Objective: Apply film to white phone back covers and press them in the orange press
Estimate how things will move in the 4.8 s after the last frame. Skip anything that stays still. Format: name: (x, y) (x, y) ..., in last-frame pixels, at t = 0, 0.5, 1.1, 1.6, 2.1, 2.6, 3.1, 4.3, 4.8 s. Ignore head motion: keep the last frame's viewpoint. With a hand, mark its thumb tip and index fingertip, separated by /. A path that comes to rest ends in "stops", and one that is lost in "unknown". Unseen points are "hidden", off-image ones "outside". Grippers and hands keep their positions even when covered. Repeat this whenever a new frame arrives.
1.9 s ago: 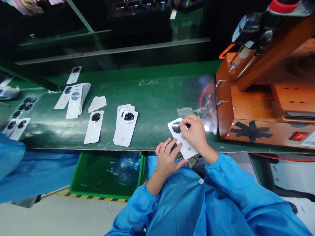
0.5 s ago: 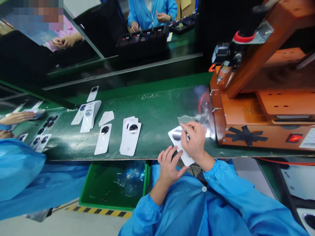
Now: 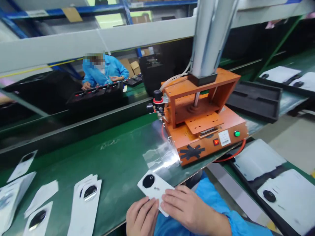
white phone back cover: (158, 191) (233, 173) (243, 165) (238, 150) (213, 131) (202, 124) (202, 125) (206, 130) (206, 130)
white phone back cover: (209, 131) (209, 131) (209, 131) (205, 128) (198, 123) (197, 192) (205, 180) (221, 186) (282, 205)
left hand: (153, 208)/(159, 203) (188, 155)/(188, 149) (198, 147)/(199, 149) (204, 128)/(202, 127) (193, 119)/(193, 124) (196, 196)/(195, 203) (199, 184)/(198, 190) (207, 202)/(211, 195) unknown
right hand: (171, 219)/(162, 206) (261, 195)/(252, 186) (267, 186)/(263, 177) (257, 173)/(251, 167) (217, 135)/(210, 131) (207, 127)/(201, 126) (205, 134)/(202, 128) (236, 189)/(231, 186) (287, 204)/(291, 209)

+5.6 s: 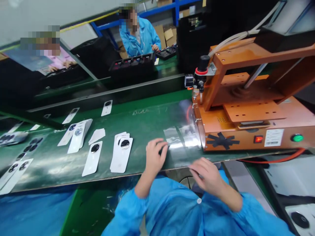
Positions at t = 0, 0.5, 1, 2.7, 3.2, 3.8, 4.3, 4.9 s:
white phone back cover: (107, 108) (107, 108) (107, 108) (118, 99) (165, 159) (171, 156) stops
small clear film: hidden (164, 130) (165, 131) (178, 155) (171, 138) (165, 145) stops
left hand: (166, 148)/(168, 144) (166, 133)/(165, 129) (166, 132)/(166, 129) (118, 100)/(115, 98) (165, 172)/(162, 159) (178, 177)/(170, 160) stops
right hand: (194, 171)/(187, 166) (166, 130)/(165, 129) (167, 131)/(168, 132) (187, 157)/(184, 157) (174, 138)/(175, 142) (167, 143)/(167, 146) (168, 141)/(168, 144) (169, 141)/(169, 144)

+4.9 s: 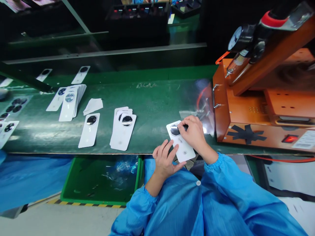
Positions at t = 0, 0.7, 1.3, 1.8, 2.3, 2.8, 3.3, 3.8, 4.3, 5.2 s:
white phone back cover: (291, 119) (291, 119) (291, 119) (291, 119) (291, 119) (296, 116) outside (238, 185) (232, 172) (234, 180)
white phone back cover: (181, 141) (180, 142) (206, 155) outside outside outside outside (307, 108) outside outside
right hand: (181, 125)/(179, 128) (188, 142)/(184, 133) (209, 177)/(204, 168) outside outside outside (313, 133)/(299, 122) (305, 119)/(288, 111) (298, 126)/(291, 114) (268, 199)/(260, 185)

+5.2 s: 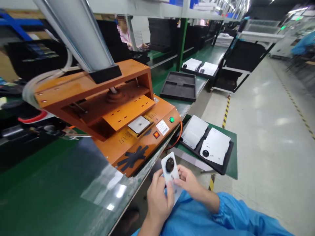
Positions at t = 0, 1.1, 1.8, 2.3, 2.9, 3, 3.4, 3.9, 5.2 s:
white phone back cover: (172, 175) (214, 153) hidden hidden hidden hidden hidden hidden hidden
stack of white phone back covers: (216, 146) (214, 146) (214, 151) (210, 151) (209, 143) (209, 143) (209, 142) (208, 144) (214, 136)
left hand: (167, 183)/(169, 178) (167, 189)/(167, 185) (165, 189)/(166, 188) (163, 192)/(165, 191) (164, 192)/(165, 191) (163, 192)/(165, 192) (164, 191)/(165, 191) (163, 192)/(164, 191) (166, 189)/(165, 195)
right hand: (176, 175)/(172, 167) (218, 135)/(221, 130) (216, 142)/(216, 143) (214, 155)/(213, 146) (213, 149)/(216, 143) (213, 148)/(216, 143) (215, 148)/(217, 143) (214, 148)/(215, 145) (214, 141)/(214, 128)

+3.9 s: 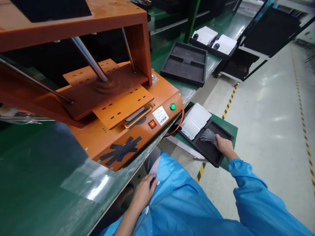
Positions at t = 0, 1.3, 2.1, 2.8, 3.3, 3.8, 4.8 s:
stack of white phone back covers: (209, 136) (217, 128) (217, 127) (217, 127) hidden hidden hidden
left hand: (156, 180)/(157, 178) (159, 177)/(157, 182) (159, 178)/(156, 183) (159, 177)/(157, 183) (158, 181)/(158, 178) (104, 203)/(93, 188) (33, 194)/(38, 190)
right hand: (214, 141)/(216, 138) (214, 134)/(217, 120) (214, 130)/(218, 120) (213, 129)/(220, 117) unknown

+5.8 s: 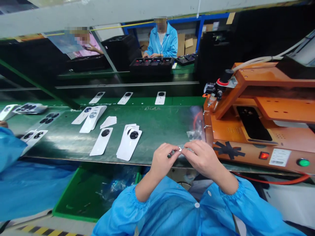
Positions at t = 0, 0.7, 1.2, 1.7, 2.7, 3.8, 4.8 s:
white phone back cover: (160, 98) (160, 98) (160, 98) (164, 113) (172, 154) (171, 153) (173, 157)
small clear film: (180, 149) (168, 155) (176, 153) (188, 146) (169, 144) (168, 144) hidden
clear film backing sheet: (176, 151) (113, 180) hidden hidden hidden hidden hidden
left hand: (180, 152)/(179, 151) (108, 177)/(111, 177) (150, 121)/(148, 121) unknown
right hand: (185, 154)/(182, 153) (169, 156)/(170, 158) (180, 154)/(179, 155) (189, 143)/(188, 149) (174, 141)/(173, 144) (172, 140)/(172, 143) (215, 147)/(215, 142)

